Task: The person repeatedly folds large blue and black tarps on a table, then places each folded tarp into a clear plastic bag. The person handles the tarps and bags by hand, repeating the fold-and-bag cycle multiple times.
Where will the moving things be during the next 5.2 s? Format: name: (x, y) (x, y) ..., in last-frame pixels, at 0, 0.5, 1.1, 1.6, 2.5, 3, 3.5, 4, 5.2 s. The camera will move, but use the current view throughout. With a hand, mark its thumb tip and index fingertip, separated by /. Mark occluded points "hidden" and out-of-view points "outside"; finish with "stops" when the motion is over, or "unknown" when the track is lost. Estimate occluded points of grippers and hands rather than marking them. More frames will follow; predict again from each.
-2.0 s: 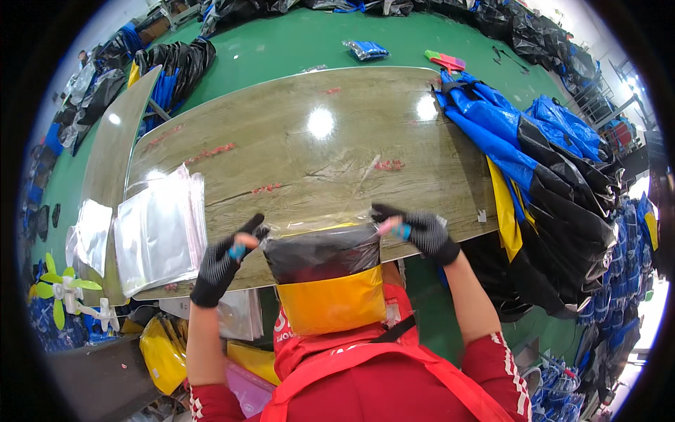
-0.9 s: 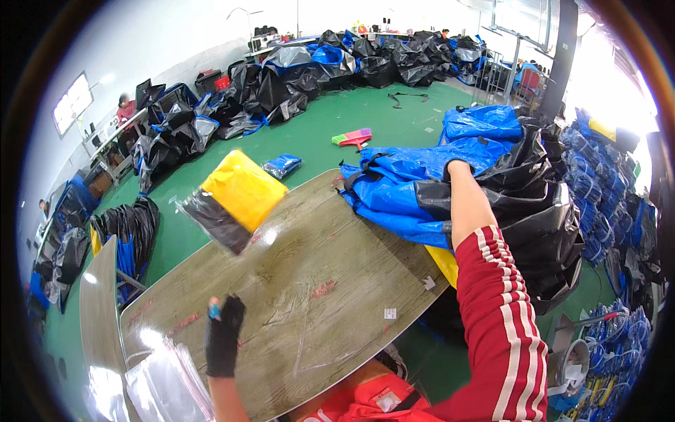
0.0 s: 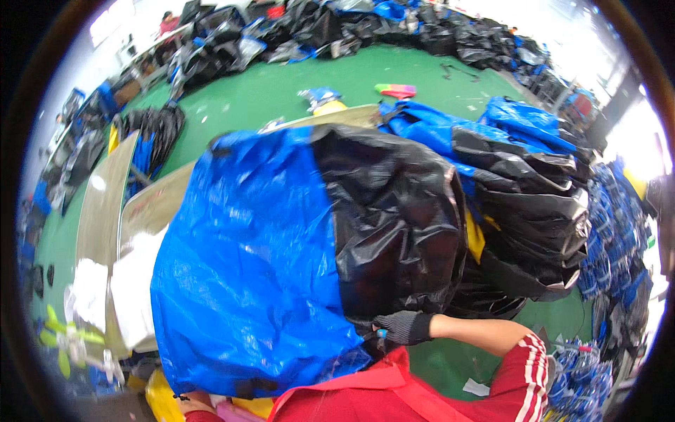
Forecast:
blue and black tarp: (316, 248) (303, 268) (332, 262) (316, 261) (298, 269) (309, 265) (310, 252) (303, 235) (315, 248)
left hand: (167, 318)/(181, 304) (196, 401)/(193, 396) (403, 259)/(402, 243) (351, 254)/(352, 234) (213, 389)/(203, 386) (393, 372)/(401, 361) (200, 204)/(202, 196) (174, 201)/(176, 199) (265, 262)/(265, 247)
right hand: (378, 333)/(375, 324) (352, 238)/(347, 213) (416, 238)/(410, 236) (439, 224)/(444, 223) (368, 228)/(369, 182) (352, 195)/(351, 165) unknown

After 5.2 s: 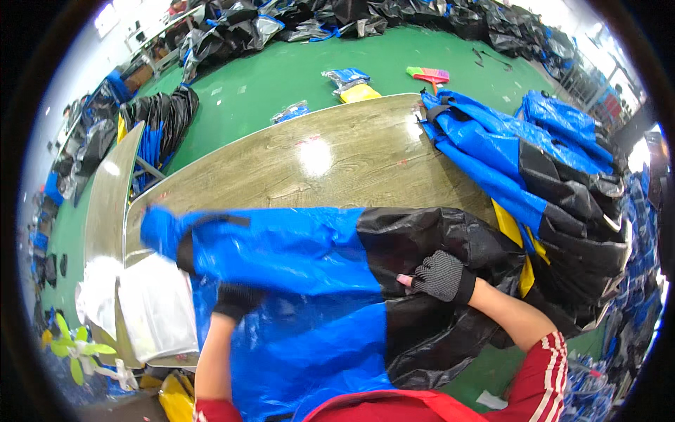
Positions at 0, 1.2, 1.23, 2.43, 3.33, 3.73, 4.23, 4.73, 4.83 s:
blue and black tarp: (348, 295) (339, 300) (339, 301) (338, 282) (341, 281) (357, 275) (355, 276) (350, 293) (346, 289)
left hand: (284, 293)/(284, 272) (342, 267)/(336, 233) (342, 266)/(336, 232) (211, 356)/(220, 337) (285, 307)/(267, 281) (370, 294)/(381, 263) (379, 294)/(396, 275) (300, 362)/(327, 337) (250, 360)/(269, 330)
right hand: (408, 278)/(401, 273) (399, 249)/(383, 218) (399, 257)/(386, 224) (413, 244)/(419, 237) (426, 255)/(428, 247) (428, 256)/(427, 237) (422, 323)/(418, 311) (381, 248)/(378, 231) (385, 240)/(392, 232)

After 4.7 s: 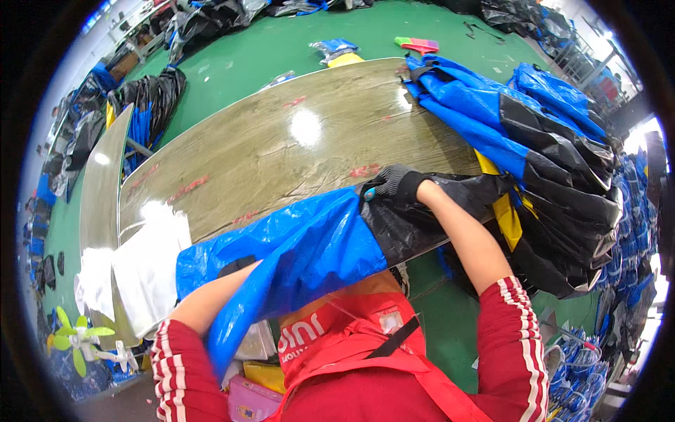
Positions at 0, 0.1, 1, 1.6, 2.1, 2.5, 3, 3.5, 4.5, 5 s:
blue and black tarp: (337, 243) (334, 240) (325, 244) (345, 234) (289, 259) (290, 249) (291, 244) (298, 255) (338, 238) (331, 225)
left hand: (291, 316)/(317, 288) (242, 317)/(260, 285) (378, 241)/(363, 198) (418, 242)/(398, 191) (339, 255)/(332, 220) (290, 253)/(277, 224) (193, 276)/(184, 271) (219, 330)/(229, 314) (388, 231)/(399, 199) (380, 181)/(357, 167)
right hand: (366, 198)/(364, 183) (371, 191)/(379, 186) (380, 191)/(391, 180) (483, 224)/(488, 216) (332, 270)/(324, 226) (322, 236)/(333, 192) (266, 250)/(266, 220) (284, 270)/(276, 242) (325, 263)/(311, 247) (339, 272)/(332, 261)

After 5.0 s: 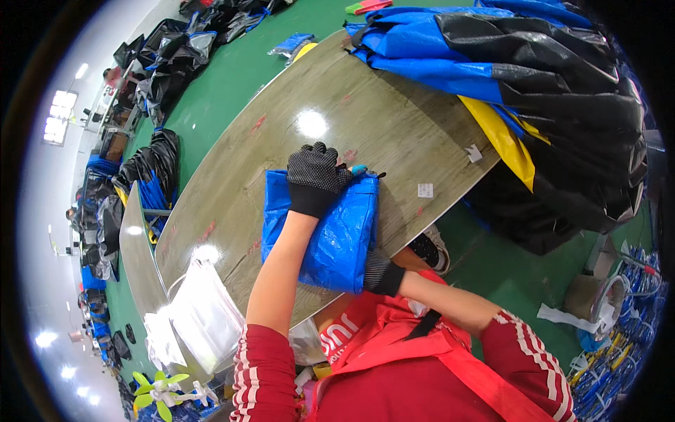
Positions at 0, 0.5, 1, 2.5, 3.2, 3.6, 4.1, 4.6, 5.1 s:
blue and black tarp: (325, 230) (325, 233) (354, 278) (367, 282) (491, 127) (399, 246) (408, 238) (417, 227) (371, 224)
clear plastic bag: (206, 314) (206, 314) (206, 314) (215, 311) (230, 289) (272, 246) (297, 249) (284, 248) (279, 244)
thin translucent plastic strip: hidden hidden hidden (350, 278) (390, 279) (417, 278) (418, 265) hidden hidden
left hand: (358, 167)/(331, 162) (323, 168)/(320, 170) (294, 231)/(316, 218) (220, 308)/(216, 309) (242, 280)/(239, 275) (286, 254)/(276, 241) (296, 255)/(284, 239) (318, 373)/(313, 366) (307, 250)/(295, 248)
right hand: (349, 272)/(340, 262) (321, 231)/(332, 174) (383, 240)/(372, 232) (400, 277)/(387, 246) (536, 223)/(556, 179) (445, 243)/(437, 210) (452, 234)/(444, 206) (458, 220)/(449, 198) (402, 203)/(393, 186)

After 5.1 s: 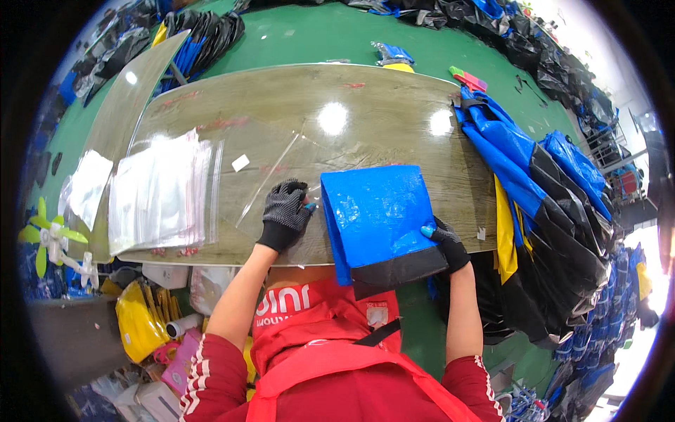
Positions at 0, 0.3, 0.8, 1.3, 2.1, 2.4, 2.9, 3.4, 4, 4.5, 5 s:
blue and black tarp: (382, 227) (388, 228) (390, 229) (321, 274) (321, 283) (321, 281) (311, 282) (315, 285) (317, 289) (322, 289) (340, 289)
clear plastic bag: (280, 185) (280, 185) (282, 183) (290, 191) (318, 174) (317, 182) (313, 190) (317, 187) (329, 197) (333, 197) (355, 202)
left hand: (313, 208)/(305, 198) (307, 204)/(303, 198) (304, 200)/(300, 198) (295, 236)/(290, 231) (295, 255)/(300, 238) (277, 237)/(265, 218) (269, 226)/(261, 210) (270, 227)/(268, 221) (286, 256)/(281, 243) (287, 267)/(284, 248) (283, 235)/(284, 227)
right hand: (423, 229)/(416, 213) (431, 229)/(423, 215) (433, 227)/(425, 211) (352, 298)/(358, 273) (373, 226)/(368, 231) (369, 247)/(363, 240) (368, 272)/(373, 278) (376, 268)/(373, 261) (376, 267)/(376, 278) (351, 279)/(361, 251) (384, 273)/(381, 274)

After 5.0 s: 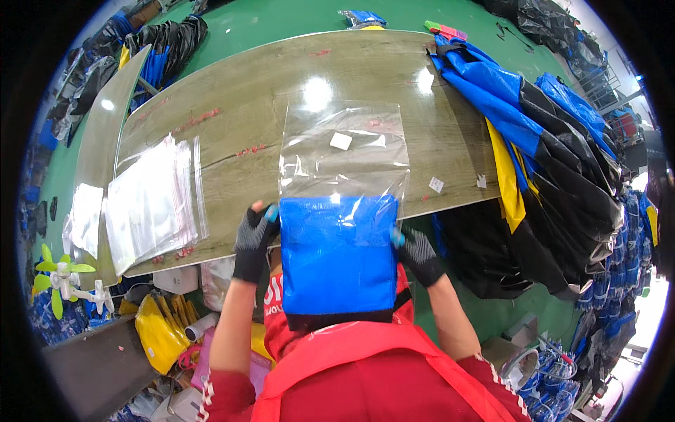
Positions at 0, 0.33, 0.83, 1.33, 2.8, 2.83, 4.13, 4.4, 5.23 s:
blue and black tarp: (339, 261) (329, 275) (341, 258) (330, 269) (334, 269) (330, 266) (324, 274) (329, 285) (317, 258)
clear plastic bag: (343, 169) (330, 206) (339, 179) (325, 196) (326, 236) (320, 240) (319, 267) (340, 274) (319, 286)
left hand: (271, 216)/(273, 208) (301, 325)/(294, 288) (287, 293)/(290, 254) (289, 261)/(289, 241) (302, 282)/(300, 260) (305, 283)/(302, 262) (297, 287)/(294, 266) (282, 288)/(293, 269) (308, 271)/(288, 214)
right hand: (381, 237)/(381, 239) (367, 313)/(368, 283) (375, 296)/(375, 281) (366, 276)/(365, 249) (371, 261)/(363, 243) (372, 260)/(365, 241) (362, 273)/(356, 256) (379, 235)/(373, 198) (336, 260)/(325, 193)

